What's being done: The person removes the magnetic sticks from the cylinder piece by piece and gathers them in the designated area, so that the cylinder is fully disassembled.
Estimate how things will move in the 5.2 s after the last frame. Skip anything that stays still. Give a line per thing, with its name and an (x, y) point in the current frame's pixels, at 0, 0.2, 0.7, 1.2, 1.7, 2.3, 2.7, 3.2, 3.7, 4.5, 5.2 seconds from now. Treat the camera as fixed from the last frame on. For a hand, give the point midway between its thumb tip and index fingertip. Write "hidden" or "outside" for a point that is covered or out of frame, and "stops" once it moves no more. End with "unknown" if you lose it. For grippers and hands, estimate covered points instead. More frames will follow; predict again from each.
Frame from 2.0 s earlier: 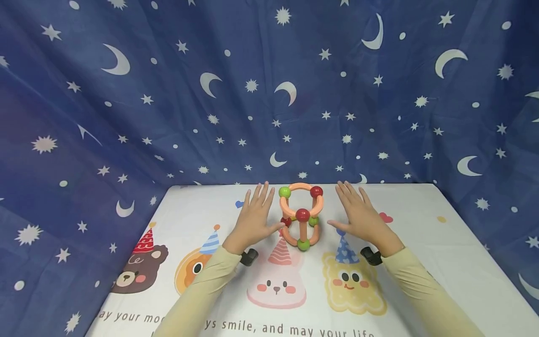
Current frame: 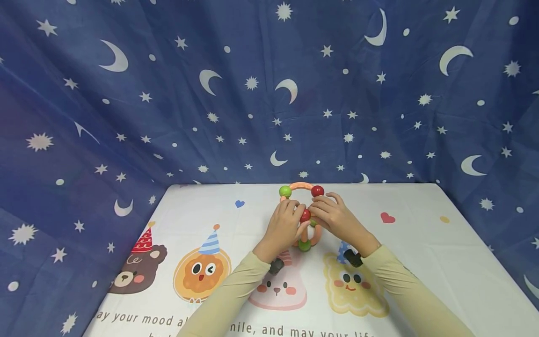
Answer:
right hand: (310, 215) (309, 215) (309, 213) (310, 216) (312, 214) (313, 212) (315, 213) (315, 213) (318, 210) (320, 214) (330, 211)

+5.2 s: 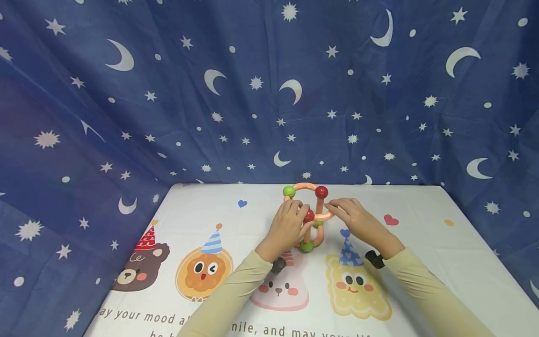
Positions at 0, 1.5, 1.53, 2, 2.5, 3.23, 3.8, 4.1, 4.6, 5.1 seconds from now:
curved peach magnetic stick: (325, 216) (346, 212) (347, 211) (359, 209) (362, 211) stops
right hand: (333, 212) (354, 220) (355, 219) (365, 216) (367, 217) (365, 221) (360, 213) (341, 212) (308, 218) (306, 217)

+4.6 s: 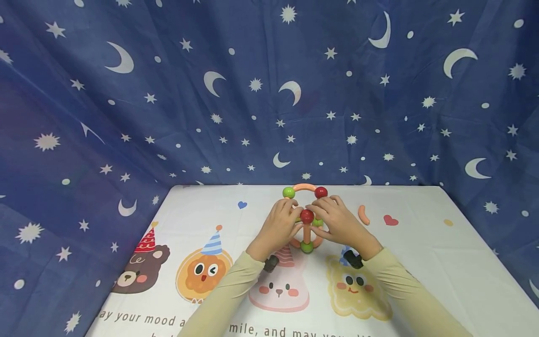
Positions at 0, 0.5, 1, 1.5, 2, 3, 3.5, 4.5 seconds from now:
red magnetic ball: (307, 216) (307, 217) (307, 218) (308, 220) (309, 220) (349, 209) (339, 215) (327, 197)
right hand: (308, 218) (306, 218) (305, 220) (307, 222) (309, 220) (349, 211) (338, 217) (331, 200)

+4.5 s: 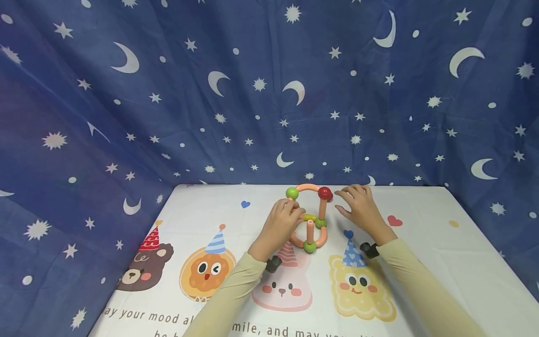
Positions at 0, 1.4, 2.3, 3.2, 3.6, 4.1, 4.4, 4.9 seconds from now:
left hand: (302, 216) (300, 214) (292, 207) (293, 195) stops
right hand: (335, 200) (303, 216) (299, 217) (303, 213) (301, 212) (304, 212) stops

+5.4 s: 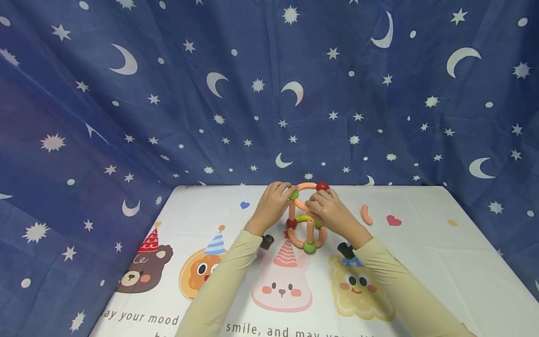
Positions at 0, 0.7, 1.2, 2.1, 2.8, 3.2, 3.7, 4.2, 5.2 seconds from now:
curved peach magnetic stick: (302, 205) (302, 205) (303, 203) (328, 198) (379, 202) (381, 205) (377, 211) stops
right hand: (306, 211) (306, 209) (307, 208) (332, 203) (383, 209) (382, 209) (381, 213) (382, 219) (376, 207)

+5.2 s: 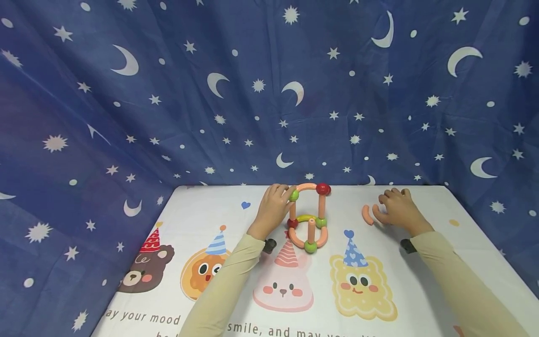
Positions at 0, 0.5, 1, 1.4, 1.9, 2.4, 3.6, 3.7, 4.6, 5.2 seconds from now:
red magnetic ball: (323, 189) (323, 189) (321, 192) (321, 192) (321, 191) (323, 193) (324, 193) (323, 192) (338, 180) (342, 197)
right hand: (377, 207) (328, 191) (314, 194) (315, 193) (314, 192) (318, 194) (321, 194) (321, 192) (335, 181) (341, 199)

